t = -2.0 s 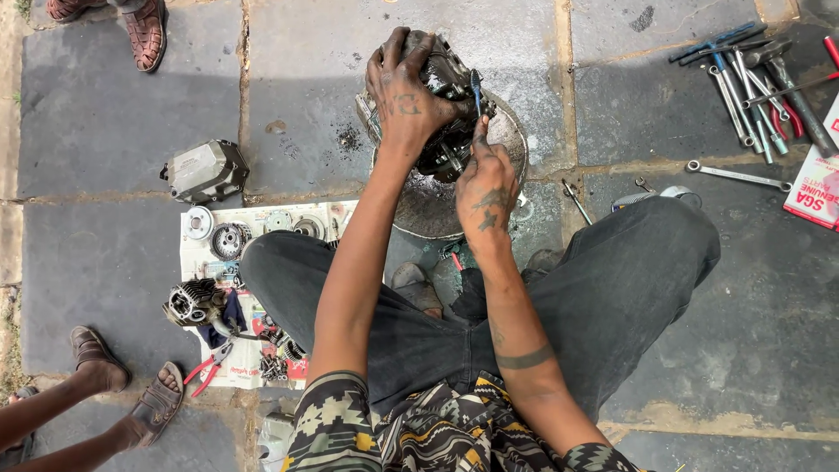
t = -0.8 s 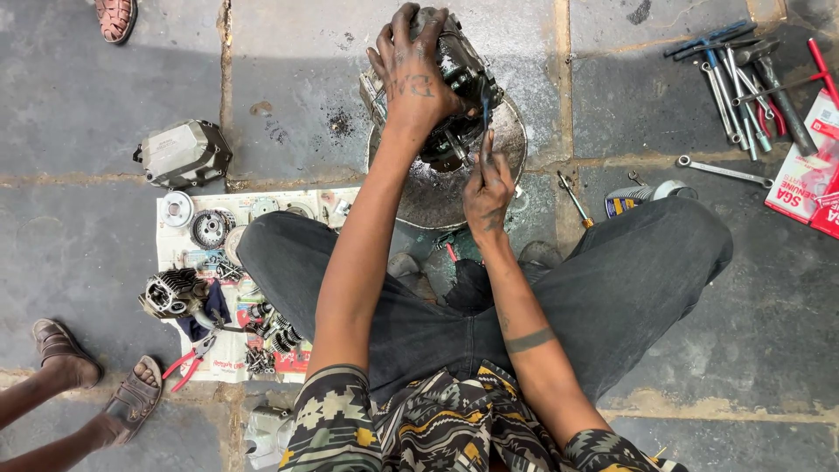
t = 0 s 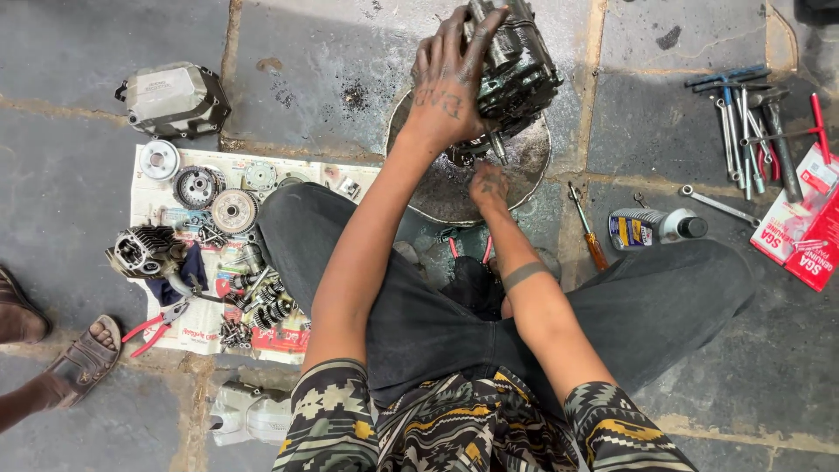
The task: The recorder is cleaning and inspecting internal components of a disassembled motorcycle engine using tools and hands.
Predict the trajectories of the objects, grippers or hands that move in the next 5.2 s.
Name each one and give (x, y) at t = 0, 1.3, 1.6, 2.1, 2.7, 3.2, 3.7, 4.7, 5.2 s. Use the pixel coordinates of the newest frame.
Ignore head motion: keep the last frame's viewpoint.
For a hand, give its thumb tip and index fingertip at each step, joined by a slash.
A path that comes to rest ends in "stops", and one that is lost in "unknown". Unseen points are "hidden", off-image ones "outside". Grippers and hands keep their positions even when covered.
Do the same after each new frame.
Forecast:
blue toothbrush: hidden (523, 119) (540, 127) (538, 121) (535, 132) (538, 186) (482, 182) (543, 130) (536, 132)
left hand: (492, 126)/(497, 15) (523, 107)/(503, 18) (520, 110)/(504, 17) (522, 111)/(505, 17) (523, 110)/(505, 18) (521, 107)/(501, 24) (504, 114)/(502, 18) (533, 111)/(502, 25) (536, 111)/(503, 24)
right hand: (482, 175)/(479, 168) (525, 146)/(534, 118) (542, 147)/(540, 121) (536, 144)/(538, 119) (532, 149)/(534, 126) (532, 206)/(540, 189) (487, 194)/(488, 185) (524, 165)/(543, 137) (525, 168)/(542, 138)

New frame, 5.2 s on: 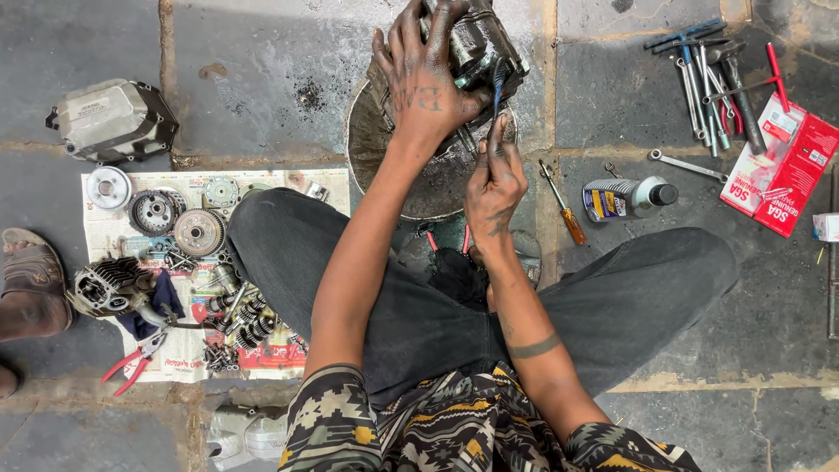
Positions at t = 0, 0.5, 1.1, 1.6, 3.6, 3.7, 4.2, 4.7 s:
greasy black engine crankcase: (461, 66) (465, 66) (462, 65) (462, 64) (447, 44) (471, 46) (453, 18) (445, 20)
blue toothbrush: (496, 110) (482, 118) (492, 103) (481, 113) (475, 105) (508, 89) (494, 74) (489, 14)
left hand: (493, 88)/(449, 0) (478, 90)/(451, 0) (497, 89)/(459, 6) (482, 79)/(451, 2) (488, 68)/outside (505, 71)/outside (482, 62)/outside (511, 53)/outside
right hand: (489, 148)/(502, 116) (485, 159)/(489, 122) (488, 150)/(497, 110) (485, 166)/(492, 119) (490, 138)/(489, 110) (504, 128)/(502, 100) (515, 120)/(503, 81) outside/(499, 6)

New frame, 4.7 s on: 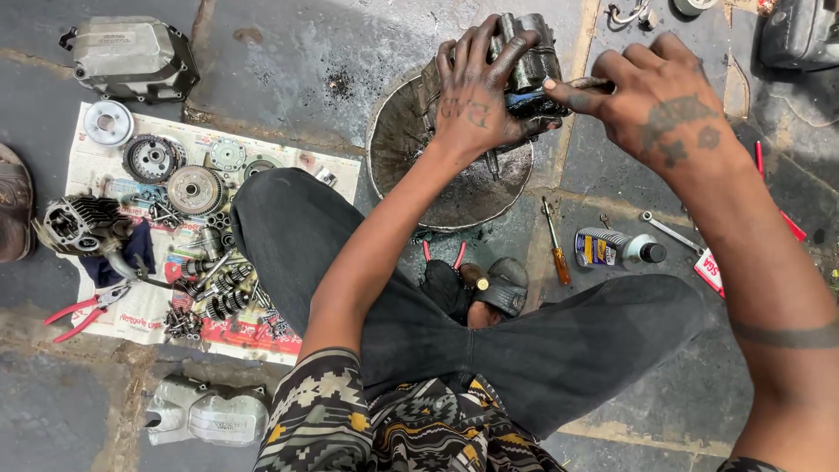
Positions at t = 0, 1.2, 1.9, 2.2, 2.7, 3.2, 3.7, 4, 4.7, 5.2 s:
blue toothbrush: (551, 92) (558, 95) (580, 89) (566, 98) (565, 97) (573, 96) (585, 102) (572, 103) (547, 116) (587, 179)
left hand: (552, 126)/(532, 35) (557, 128)/(535, 45) (551, 121)/(536, 43) (560, 124)/(539, 42) (557, 127)/(539, 40) (552, 130)/(537, 40) (549, 129)/(537, 45) (538, 128)/(535, 44) (528, 141)/(532, 39) (515, 137)/(524, 37)
right hand: (612, 88)/(561, 88) (629, 97)/(569, 98) (643, 92)/(595, 87) (631, 107)/(582, 100) (632, 93)/(573, 94) (633, 108)/(580, 105) (637, 117)/(586, 109) (623, 116)/(570, 109) (593, 135)/(549, 116) (564, 206)/(571, 186)

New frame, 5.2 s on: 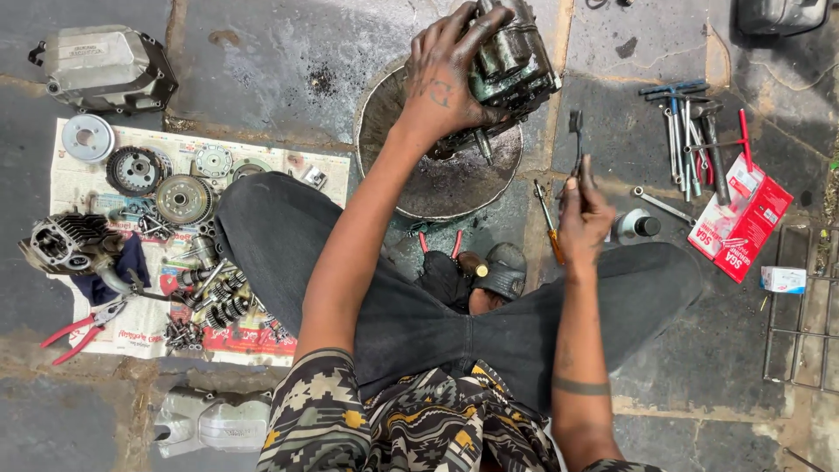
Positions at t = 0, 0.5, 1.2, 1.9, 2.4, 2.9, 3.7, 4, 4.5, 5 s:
greasy black engine crankcase: (493, 73) (484, 65) (491, 69) (499, 77) (484, 82) (482, 82) (475, 86) (481, 84) (492, 87) (478, 87)
blue toothbrush: (578, 152) (556, 155) (524, 160) (524, 106) (514, 98) (505, 115) (507, 104) (510, 115) (520, 119) (519, 98)
left hand: (500, 116)/(498, 12) (520, 94)/(480, 5) (532, 69)/(504, 9) (533, 57)/(507, 6) (513, 40)/(474, 5) (507, 39)/(472, 5) (502, 35)/(460, 7) (507, 35)/(461, 6) (525, 45)/(493, 21) (505, 41)/(472, 15)
right hand: (557, 182)/(563, 161) (452, 174)/(452, 173) (509, 188)/(531, 167) (506, 147)/(531, 110) (501, 143)/(512, 113) (490, 142)/(512, 114) (498, 139)/(508, 113) (512, 154)/(507, 136) (516, 153)/(513, 139) (510, 148)/(510, 124)

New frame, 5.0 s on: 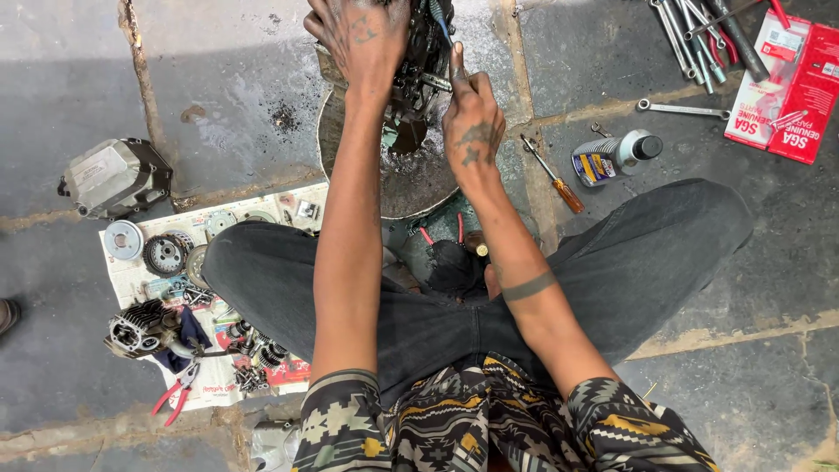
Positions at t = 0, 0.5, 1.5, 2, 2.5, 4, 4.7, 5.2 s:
blue toothbrush: (450, 39) (436, 65) (426, 67) (432, 74) (432, 72) hidden (460, 127) (439, 61)
left hand: outside outside (393, 2)/outside (396, 3)/outside (389, 1)/outside unknown
right hand: (462, 97)/(452, 72) (435, 104)/(443, 71) (426, 104)/(428, 87) (432, 113)/(436, 85) (437, 117)/(434, 101) (444, 152)/(444, 141) (454, 158)/(465, 130) (436, 101)/(443, 75)

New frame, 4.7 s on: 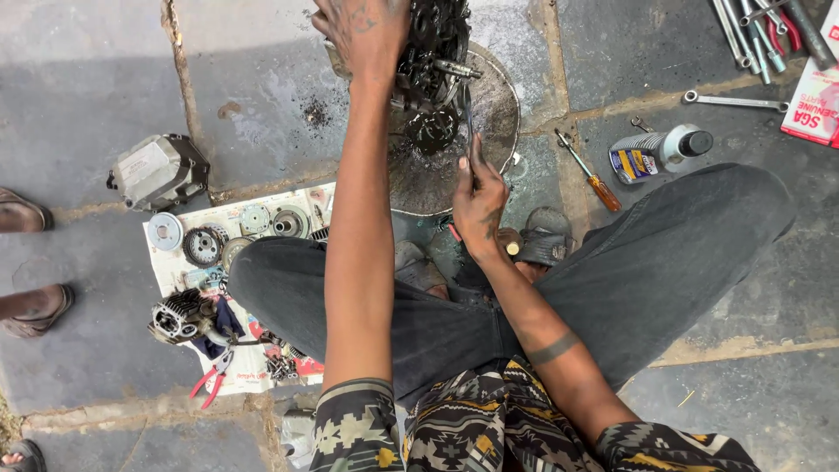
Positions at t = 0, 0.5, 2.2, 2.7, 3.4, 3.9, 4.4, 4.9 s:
blue toothbrush: (469, 126) (447, 59) (472, 48) (477, 85) (447, 130) (455, 62) (437, 62) (447, 50)
right hand: (463, 158)/(474, 129) (445, 100)/(452, 72) (490, 72)/(477, 59) (479, 107)/(478, 86) (462, 144)/(460, 142) (442, 105)/(454, 76) (443, 103)/(438, 83) (444, 88)/(441, 71)

